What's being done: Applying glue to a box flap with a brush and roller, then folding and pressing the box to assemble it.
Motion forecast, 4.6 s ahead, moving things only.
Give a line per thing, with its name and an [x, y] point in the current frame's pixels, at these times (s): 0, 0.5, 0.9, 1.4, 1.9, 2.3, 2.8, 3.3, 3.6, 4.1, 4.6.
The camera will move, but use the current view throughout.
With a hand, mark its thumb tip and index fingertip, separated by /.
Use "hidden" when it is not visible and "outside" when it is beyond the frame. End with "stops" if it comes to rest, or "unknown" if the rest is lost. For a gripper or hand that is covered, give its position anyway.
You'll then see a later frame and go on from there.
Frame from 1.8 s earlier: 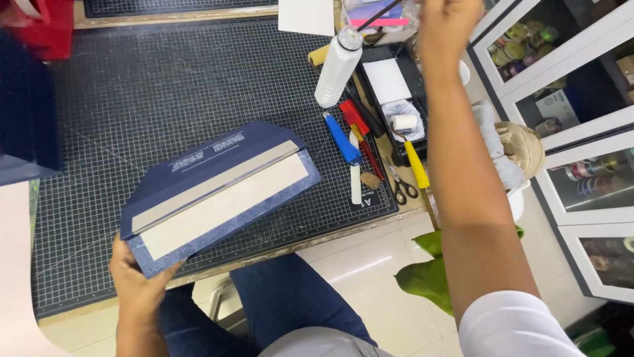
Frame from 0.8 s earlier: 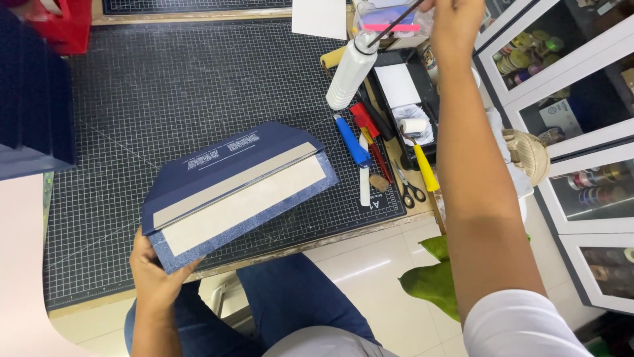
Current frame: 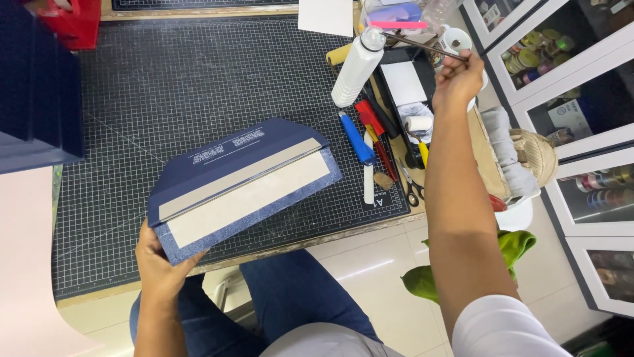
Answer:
long thin glue brush: [422, 46] [417, 56] [417, 53] [347, 121] [218, 276] [238, 283] [281, 256] [351, 212] [457, 131] [406, 26] [381, 36]
left hand: [206, 247]/[172, 207] [207, 246]/[172, 207] [207, 247]/[174, 208] [218, 242]/[186, 206] [215, 241]/[183, 200] [217, 240]/[184, 200] [217, 242]/[182, 198] [216, 243]/[183, 201] [218, 244]/[184, 201] [213, 244]/[179, 202] [208, 245]/[175, 204]
right hand: [470, 56]/[461, 53] [454, 68]/[450, 66] [453, 67]/[449, 67] [430, 104]/[413, 110] [271, 300]/[254, 286] [288, 314]/[275, 296] [339, 268]/[322, 261] [413, 214]/[395, 212] [523, 134]/[507, 127] [441, 0]/[430, 6] [377, 26]/[390, 38]

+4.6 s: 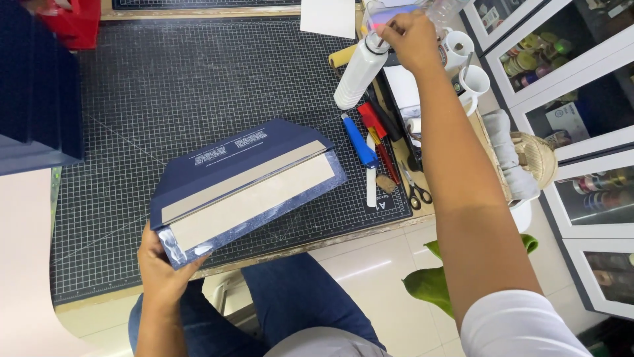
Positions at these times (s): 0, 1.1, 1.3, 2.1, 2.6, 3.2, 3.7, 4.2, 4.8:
long thin glue brush: [383, 39] [428, 42] [427, 48] [430, 101] [427, 166] [430, 185] [436, 195] [397, 181] [437, 156]
left hand: [208, 250]/[174, 208] [207, 250]/[172, 209] [206, 249]/[172, 209] [214, 247]/[178, 206] [217, 249]/[181, 207] [216, 250]/[179, 206] [218, 249]/[180, 206] [218, 249]/[183, 204] [218, 249]/[187, 207]
right hand: [379, 28]/[393, 40] [489, 40]/[473, 40] [483, 51]/[464, 51] [522, 73]/[497, 81] [496, 162]/[482, 165] [497, 177]/[478, 184] [520, 191]/[499, 188] [471, 156]/[450, 166] [511, 133]/[500, 136]

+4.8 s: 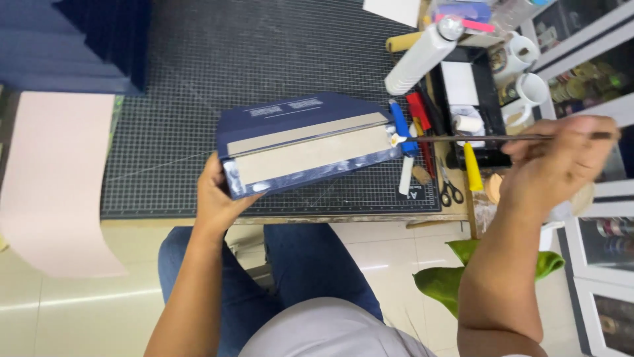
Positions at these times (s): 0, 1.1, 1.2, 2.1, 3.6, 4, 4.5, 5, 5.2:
long thin glue brush: [495, 138] [539, 42] [552, 19] [483, 15] [404, 129] [369, 133] [313, 141] [309, 138] [334, 130]
right hand: [582, 121]/[567, 126] outside/[608, 53] outside/[622, 19] outside/[523, 3] [481, 101]/[461, 112] [435, 107]/[436, 111] [368, 109]/[351, 126] [368, 101]/[349, 121] [403, 94]/[377, 107]

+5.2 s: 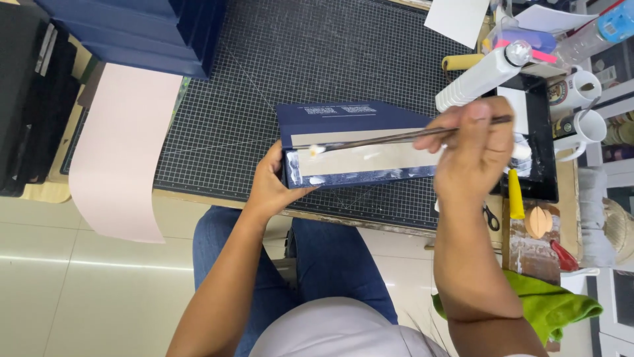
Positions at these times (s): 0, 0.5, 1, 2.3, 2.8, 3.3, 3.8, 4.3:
long thin glue brush: [408, 136] [484, 138] [492, 145] [544, 153] [542, 186] [548, 190] [545, 180] [553, 190]
right hand: [489, 112]/[456, 121] [572, 114]/[540, 121] [575, 124]/[553, 130] [633, 142]/[600, 151] [605, 203]/[586, 202] [621, 195]/[592, 203] [619, 186]/[583, 190] [633, 194]/[590, 201]

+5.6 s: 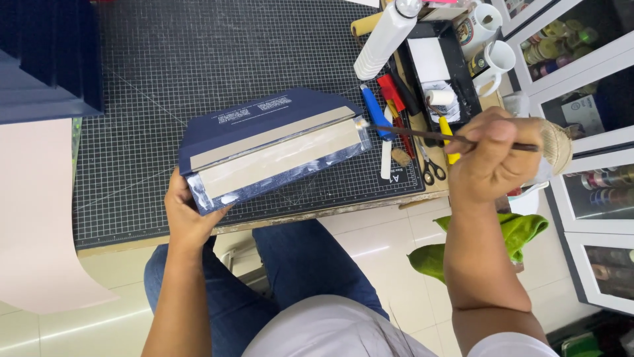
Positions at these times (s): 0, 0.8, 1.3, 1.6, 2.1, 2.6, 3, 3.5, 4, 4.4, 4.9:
navy blue cardboard box: [273, 150] [273, 149] [274, 143] [267, 145] [265, 144] [264, 144] [264, 144] [265, 145] [261, 146] [264, 145] [266, 146]
long thin glue brush: [444, 137] [452, 152] [272, 193] [228, 200] [238, 187] [250, 195] [239, 182] [255, 178] [272, 207] [270, 197] [273, 195]
right hand: [504, 126]/[484, 138] [514, 140]/[490, 153] [321, 205]/[307, 190] [243, 203]/[252, 199] [265, 168]/[267, 176] [279, 172]/[274, 182] [271, 166]/[272, 171] [288, 159]/[286, 172] [304, 181]/[298, 192] [315, 180]/[302, 182] [310, 173]/[300, 182]

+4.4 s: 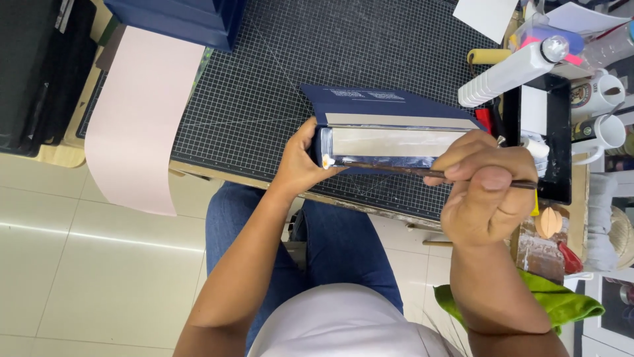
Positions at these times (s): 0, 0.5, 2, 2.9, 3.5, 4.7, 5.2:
long thin glue brush: [426, 173] [431, 171] [472, 164] [524, 169] [567, 171] [599, 180] [597, 179]
left hand: [351, 162]/[341, 118] [351, 162]/[340, 116] [349, 163]/[336, 115] [348, 163]/[334, 117] [347, 161]/[335, 116] [344, 161]/[328, 112] [343, 161]/[328, 114]
right hand: [495, 170]/[460, 170] [496, 163]/[456, 170] [549, 158]/[511, 161] [607, 161]/[566, 167] outside/[622, 167] outside outside

